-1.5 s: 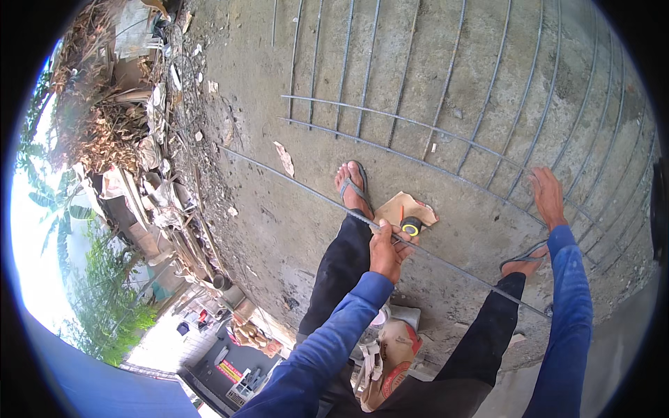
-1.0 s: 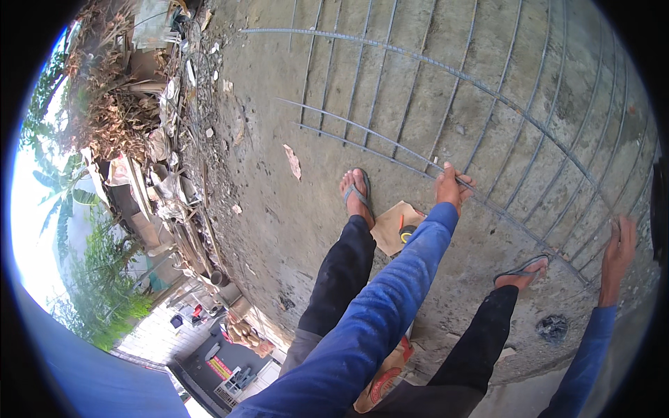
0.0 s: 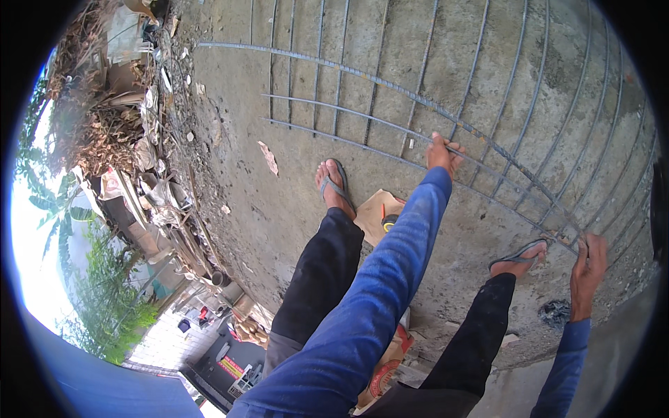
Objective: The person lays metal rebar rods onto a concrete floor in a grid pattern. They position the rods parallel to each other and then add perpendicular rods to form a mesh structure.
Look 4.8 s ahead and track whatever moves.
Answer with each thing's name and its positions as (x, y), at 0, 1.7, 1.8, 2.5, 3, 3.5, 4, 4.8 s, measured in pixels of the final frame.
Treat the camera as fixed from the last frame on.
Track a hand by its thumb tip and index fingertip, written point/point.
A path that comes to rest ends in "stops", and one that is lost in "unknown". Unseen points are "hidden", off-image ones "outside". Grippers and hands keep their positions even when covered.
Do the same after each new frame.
thin steel rebar rod: (418, 99) (512, 117) (514, 124) (501, 132) (503, 118) (508, 118) (451, 107) (451, 107)
thin steel rebar rod: (429, 139) (476, 168) (476, 168) (476, 168) (476, 168) (476, 168) (493, 176) (456, 142)
left hand: (435, 133)/(448, 141) (398, 245)/(404, 242) (401, 245)/(404, 241) (402, 245)/(407, 242) (403, 245)/(408, 242) (404, 244)/(408, 242) (407, 246)/(410, 243) (415, 251)/(421, 248)
right hand: (585, 244)/(588, 235) (531, 137)/(532, 134) (532, 143)/(532, 140) (506, 141)/(507, 140) (507, 127)/(508, 121) (511, 126)/(515, 120) (514, 194)/(512, 188) (529, 190)/(532, 177)

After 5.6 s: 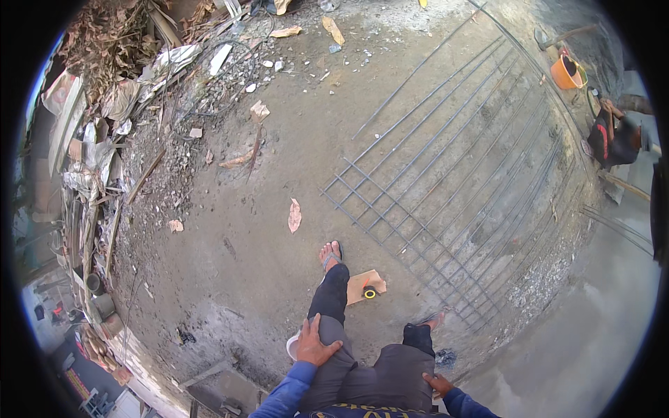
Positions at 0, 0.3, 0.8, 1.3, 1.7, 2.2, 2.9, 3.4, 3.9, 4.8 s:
thin steel rebar rod: (408, 78) (408, 78) (408, 78) (408, 78) (408, 78) (408, 78) (429, 57) (419, 64) (410, 66) (434, 186)
left hand: (340, 343)/(317, 319) (306, 337)/(299, 321) (212, 215)/(211, 214) (263, 12)/(266, 13) outside (427, 6)/(418, 8) (430, 52)/(425, 53) (429, 51)/(427, 51) (447, 46)/(447, 46) (437, 118)/(443, 130)
right hand: (423, 372)/(431, 368) (398, 330)/(406, 313) (363, 181)/(354, 197) (349, 78)/(340, 91) (289, 47)/(286, 57) (360, 109)/(367, 118) (360, 123)/(361, 128) (361, 115)/(365, 119) (346, 98)/(346, 103) (364, 126)/(356, 125)

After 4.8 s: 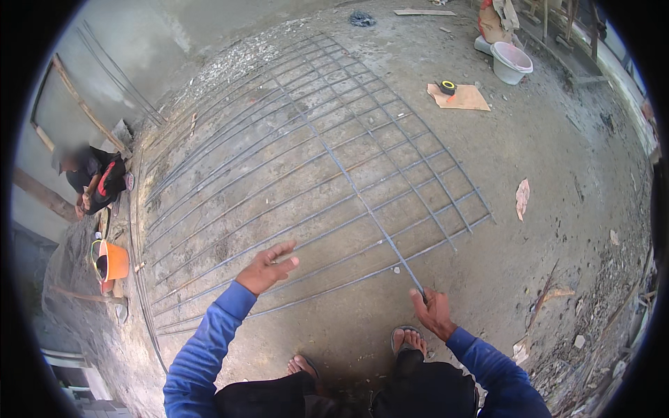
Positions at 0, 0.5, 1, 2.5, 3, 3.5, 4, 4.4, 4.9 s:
thin steel rebar rod: (340, 167) (341, 145) (356, 181) (327, 141) stops
long steel rebar rod: (334, 289) (334, 289) (334, 289) (334, 289) (334, 289) (334, 289) (334, 289) (311, 308) (307, 313)
left hand: (297, 262)/(293, 245) (249, 324)/(245, 316) (245, 322)/(241, 311) (203, 311)/(194, 301) (92, 166)/(86, 152) (123, 237)/(120, 230) (190, 344)/(200, 349) (190, 334)/(196, 335) (190, 341)/(195, 342)
right hand: (413, 292)/(419, 299) (401, 245)/(404, 255) (381, 222)/(385, 238) (394, 213)/(400, 193) (308, 181)/(297, 153) (344, 232)/(331, 203) (345, 303)/(353, 306) (349, 282)/(351, 292) (345, 286)/(346, 297)

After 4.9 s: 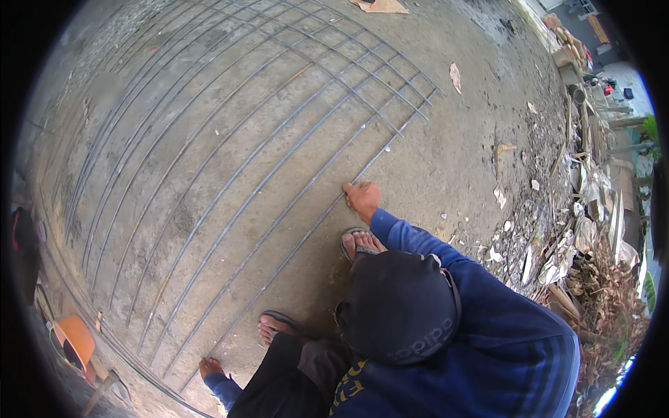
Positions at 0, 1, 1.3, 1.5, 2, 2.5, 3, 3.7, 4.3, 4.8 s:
thin steel rebar rod: hidden hidden hidden hidden (142, 212) (169, 190) (231, 113) (245, 118) (255, 90) (250, 88)
rust-spotted steel rebar rod: hidden hidden hidden hidden (143, 216) (167, 193) (227, 115) (243, 117) (246, 89) (247, 87)
left hand: (197, 357)/(202, 354) (62, 298)/(71, 286) (30, 178)/(61, 150) unknown
right hand: (345, 186)/(349, 198) (225, 133)/(238, 103) unknown

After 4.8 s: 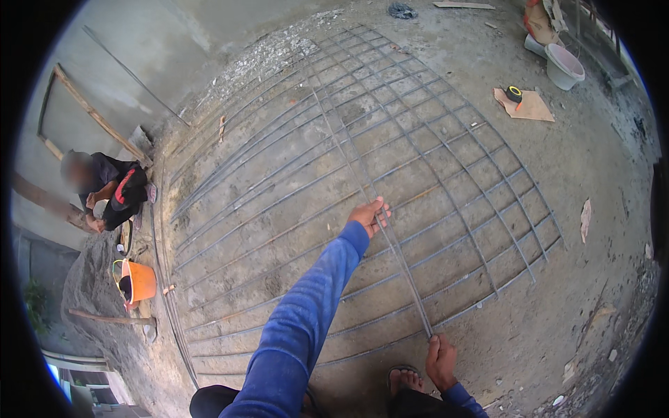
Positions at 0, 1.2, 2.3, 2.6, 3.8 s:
thin steel rebar rod: (368, 183) (413, 203) (405, 187) stops
rust-spotted steel rebar rod: (361, 188) (324, 239) (372, 228) (353, 184) (388, 220)
left hand: (380, 197)/(383, 203) (320, 202)/(331, 208) (353, 195)/(352, 195) (365, 200)/(351, 192) (373, 238)/(362, 226)
right hand: (435, 339)/(433, 343) (474, 310)/(478, 305) (417, 330)/(418, 339) (419, 324)/(421, 334) (459, 338)/(459, 326)

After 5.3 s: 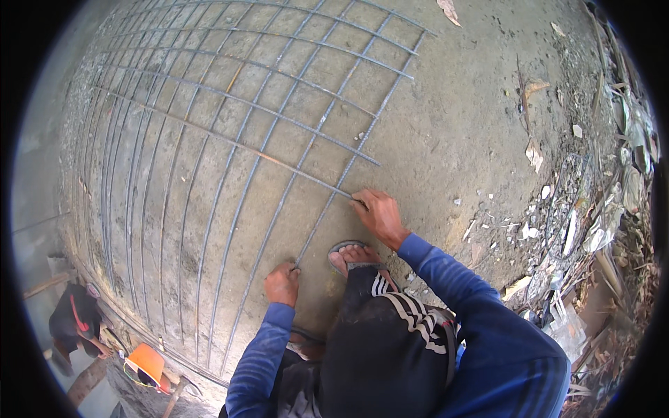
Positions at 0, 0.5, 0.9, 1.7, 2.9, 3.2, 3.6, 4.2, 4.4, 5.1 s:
thin steel rebar rod: (235, 59) (235, 59) (235, 59) (235, 59) (235, 59) (235, 59) (235, 59) (235, 59) (235, 59) (187, 56)
thin steel rebar rod: (214, 91) (214, 91) (214, 91) (217, 92) (195, 82) stops
rust-spotted steel rebar rod: (204, 131) (196, 126) (195, 126) (206, 130) (175, 126) (176, 125) (180, 127) (181, 125) stops
long steel rebar rod: (300, 256) (298, 258) (300, 257) (299, 258) (311, 250) (311, 249) (313, 249) (310, 251) stops
left hand: (298, 271)/(293, 269) (297, 271)/(292, 270) (298, 270)/(293, 267) (299, 269)/(295, 266) (307, 261)/(305, 261) stops
right hand: (355, 204)/(358, 198) (354, 207)/(357, 199) (352, 208)/(354, 200) (374, 162)/(379, 157) (343, 186)/(349, 174) (329, 185)/(335, 178) (320, 185)/(333, 186) (319, 184)/(332, 183) (319, 185)/(331, 181) (342, 61)/(348, 57)

